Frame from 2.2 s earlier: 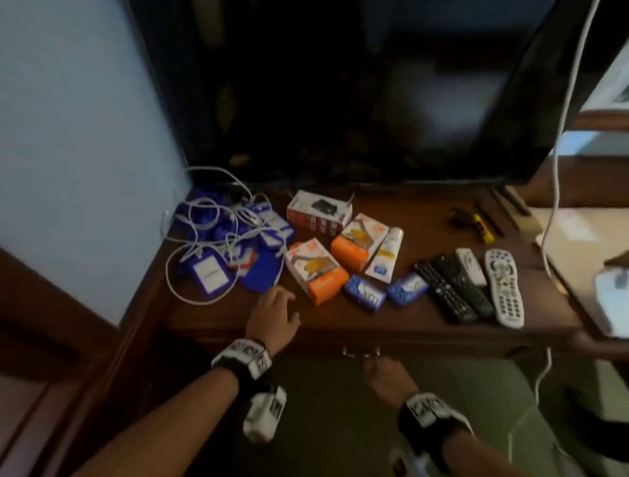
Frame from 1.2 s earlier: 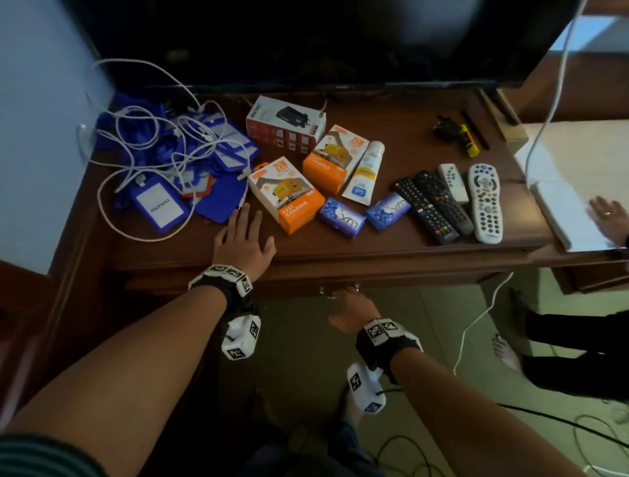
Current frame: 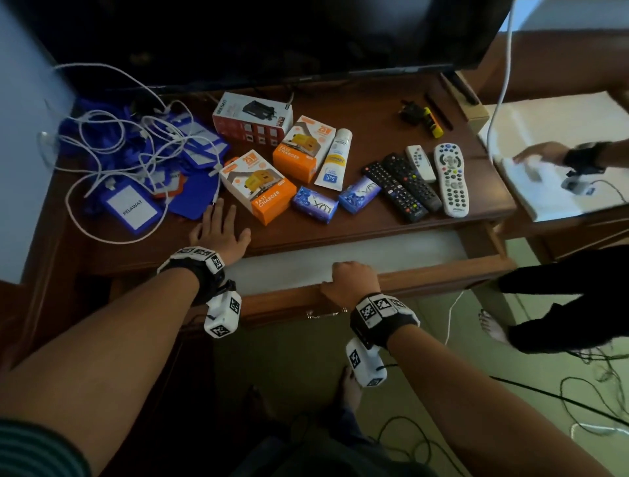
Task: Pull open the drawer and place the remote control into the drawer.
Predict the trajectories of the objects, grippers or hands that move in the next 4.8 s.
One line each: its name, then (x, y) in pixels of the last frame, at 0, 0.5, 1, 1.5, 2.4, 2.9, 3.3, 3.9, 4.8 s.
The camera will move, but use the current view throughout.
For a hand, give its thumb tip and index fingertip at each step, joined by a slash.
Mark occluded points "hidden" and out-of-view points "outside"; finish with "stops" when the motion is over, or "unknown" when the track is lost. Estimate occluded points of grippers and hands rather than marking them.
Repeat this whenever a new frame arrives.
wooden drawer: (314, 280) (313, 331) (330, 330) stops
large white remote: (451, 179) (451, 179) (451, 179) (451, 179) (460, 172) (457, 177) (472, 189) (545, 256) (491, 291)
small white remote: (421, 163) (421, 163) (421, 163) (421, 163) (421, 163) (420, 155) (420, 156) (467, 154) (439, 306)
left hand: (246, 228)/(231, 206) (246, 229)/(230, 207) (245, 232)/(230, 208) (312, 270)/(318, 267) (436, 181)/(432, 167) (440, 164)/(420, 154) (436, 166)/(421, 155) (477, 170)/(453, 147) (461, 317)/(428, 297)
right hand: (324, 280)/(336, 278) (341, 358)/(361, 363) (342, 373)/(363, 388) (389, 318)/(390, 331) (450, 197)/(458, 171) (446, 205)/(454, 183) (465, 223)/(470, 199) (528, 250)/(550, 253) (474, 294)/(483, 244)

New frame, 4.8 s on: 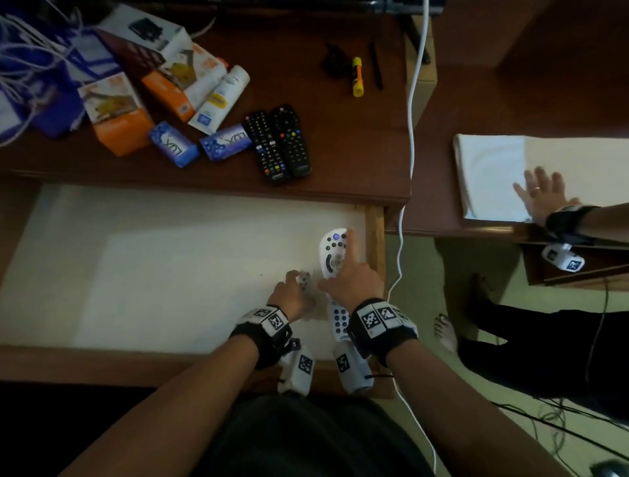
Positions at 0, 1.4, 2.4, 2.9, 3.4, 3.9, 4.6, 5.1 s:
large white remote: (336, 280) (344, 301) (335, 314) stops
small white remote: (305, 285) (319, 313) (325, 331) stops
rectangular black remote: (266, 147) (266, 147) (266, 147) (262, 137) (267, 139) (292, 183) (268, 277) (270, 293)
rounded black remote: (291, 141) (291, 141) (291, 141) (285, 132) (305, 146) (333, 193) (300, 285) (294, 303)
left hand: (313, 301)/(297, 273) (323, 320)/(320, 287) (322, 302)/(317, 286) (257, 172)/(272, 155) (292, 170)/(279, 148) (294, 215)/(281, 182) (276, 294)/(257, 280) (272, 305)/(258, 294)
right hand: (322, 280)/(353, 229) (334, 289)/(322, 258) (325, 268)/(334, 263) (282, 164)/(280, 137) (298, 182)/(303, 165) (324, 225)/(343, 192) (286, 286)/(308, 235) (282, 298)/(292, 263)

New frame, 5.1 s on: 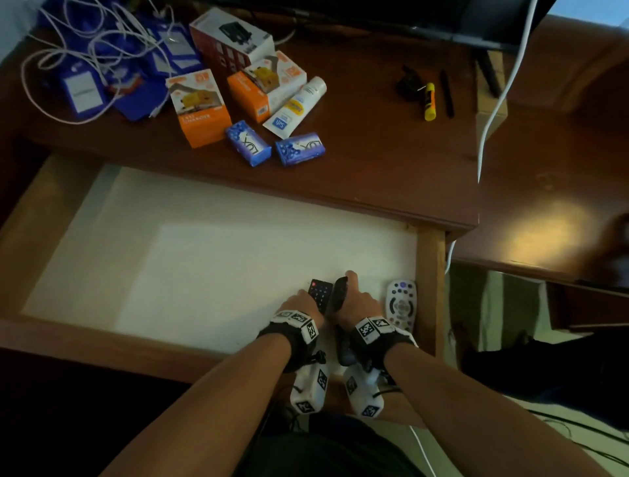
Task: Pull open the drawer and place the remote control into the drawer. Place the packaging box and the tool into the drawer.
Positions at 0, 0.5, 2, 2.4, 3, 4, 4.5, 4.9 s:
rectangular black remote: (316, 303) (320, 309) (330, 332) stops
rounded black remote: (342, 317) (347, 332) (354, 334) stops
blue Lux soap bar: (249, 143) (249, 143) (249, 143) (253, 142) (255, 162) (296, 315) (296, 316) (297, 342)
blue Lux soap bar: (300, 148) (300, 148) (300, 148) (300, 148) (307, 178) (317, 263) (312, 280) (308, 299)
left hand: (319, 316)/(303, 302) (328, 327)/(305, 297) (284, 196)/(285, 192) (263, 157)/(252, 124) (264, 184)/(260, 159) (291, 339)/(298, 280) (293, 337)/(287, 307) (299, 337)/(291, 316)
right hand: (331, 310)/(343, 276) (346, 321)/(352, 293) (322, 203)/(321, 210) (288, 159)/(313, 134) (287, 195)/(313, 162) (310, 282)/(322, 251) (310, 288)/(309, 256) (308, 296)/(300, 272)

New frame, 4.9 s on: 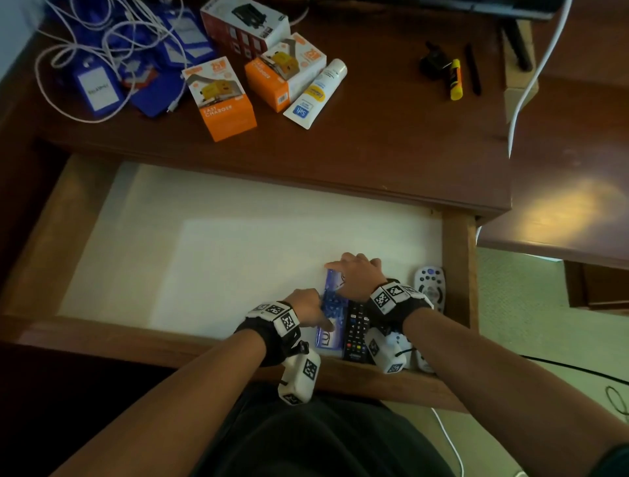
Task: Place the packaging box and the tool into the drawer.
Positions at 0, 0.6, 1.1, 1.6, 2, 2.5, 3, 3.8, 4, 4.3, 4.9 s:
black plug adapter: (434, 63) (434, 63) (434, 63) (434, 63) (434, 63) (437, 64) (413, 94) (371, 227) (358, 242) (370, 242) (384, 236)
yellow glue stick and black pen: (457, 79) (457, 79) (457, 79) (457, 79) (457, 79) (455, 75) (451, 95) (403, 247) (401, 269) (406, 249) (409, 236)
left hand: (331, 328)/(320, 307) (338, 333)/(325, 307) (342, 259)/(339, 254) (403, 138)/(402, 136) (438, 71)/(437, 47) (438, 81)/(446, 51) (417, 103)/(422, 83) (380, 239)/(377, 217) (366, 254)/(363, 234) (372, 252)/(374, 235) (370, 252)/(387, 217)
right hand: (337, 286)/(327, 263) (337, 287)/(340, 278) (369, 250)/(369, 245) (432, 167)/(438, 161) (455, 97)/(484, 83) (447, 79)/(467, 69) (461, 100)/(465, 93) (403, 262)/(412, 256) (400, 286)/(406, 281) (406, 258)/(412, 262) (415, 242)/(410, 246)

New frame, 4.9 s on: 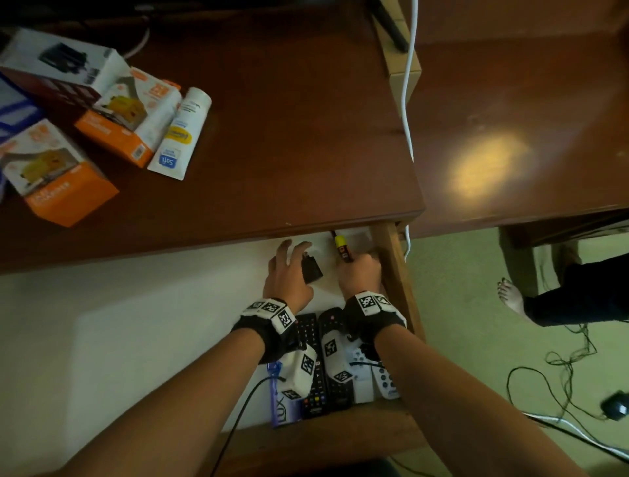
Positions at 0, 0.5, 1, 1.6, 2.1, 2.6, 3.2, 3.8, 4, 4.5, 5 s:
black plug adapter: (311, 268) (309, 268) (316, 263) (336, 249) (359, 243) (361, 242) (354, 259) (355, 266) stops
yellow glue stick and black pen: (343, 249) (348, 246) (367, 255) stops
left hand: (302, 288)/(308, 244) (321, 292)/(299, 248) (328, 276)/(308, 251) (349, 253)/(329, 247) (364, 251)/(348, 238) (370, 249)/(353, 238) (355, 263)/(350, 243) (310, 297)/(313, 290) (259, 296)/(260, 289) (134, 176)/(134, 167) (144, 141)/(128, 115)
right hand: (345, 263)/(343, 266) (353, 265)/(351, 268) (388, 271)/(412, 264) (392, 278)/(401, 283) (392, 280)/(399, 282) (392, 279)/(399, 283) (390, 280)/(398, 282) (395, 289)/(400, 275) (366, 271)/(363, 265) (188, 184)/(189, 155) (157, 171)/(161, 138)

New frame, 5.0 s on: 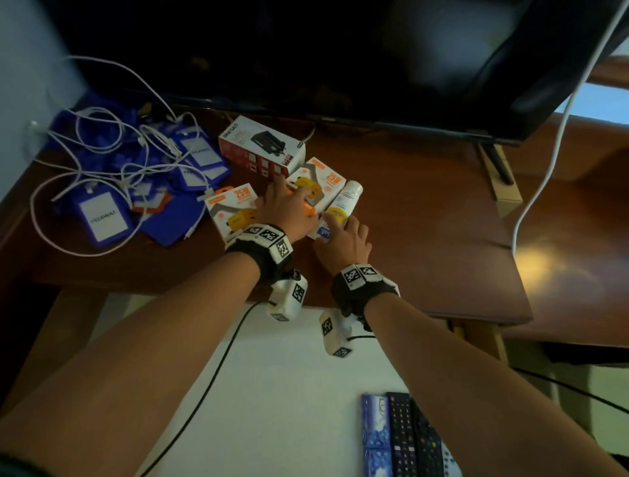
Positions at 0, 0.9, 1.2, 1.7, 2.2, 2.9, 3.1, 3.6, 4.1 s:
white cream tube: (338, 209) (397, 338) (389, 388) (336, 440) (335, 443) (341, 456) (346, 457) stops
orange and white charger box: (311, 189) (350, 283) (345, 351) (298, 400) (293, 407) (287, 415) (294, 427) (306, 454) (303, 456)
left hand: (317, 215)/(306, 192) (364, 332)/(349, 304) (366, 406)/(344, 381) (314, 459)/(286, 418) (306, 473)/(274, 397) (301, 441)/(273, 384) (307, 465)/(282, 388) outside/(297, 409) (317, 467)/(273, 400)
right hand: (319, 239)/(325, 214) (389, 369)/(411, 338) (379, 414)/(387, 393) (321, 419)/(343, 395) (319, 441)/(345, 393) (340, 452)/(340, 398) (346, 447)/(349, 401) (351, 434)/(348, 408) (347, 436)/(350, 402)

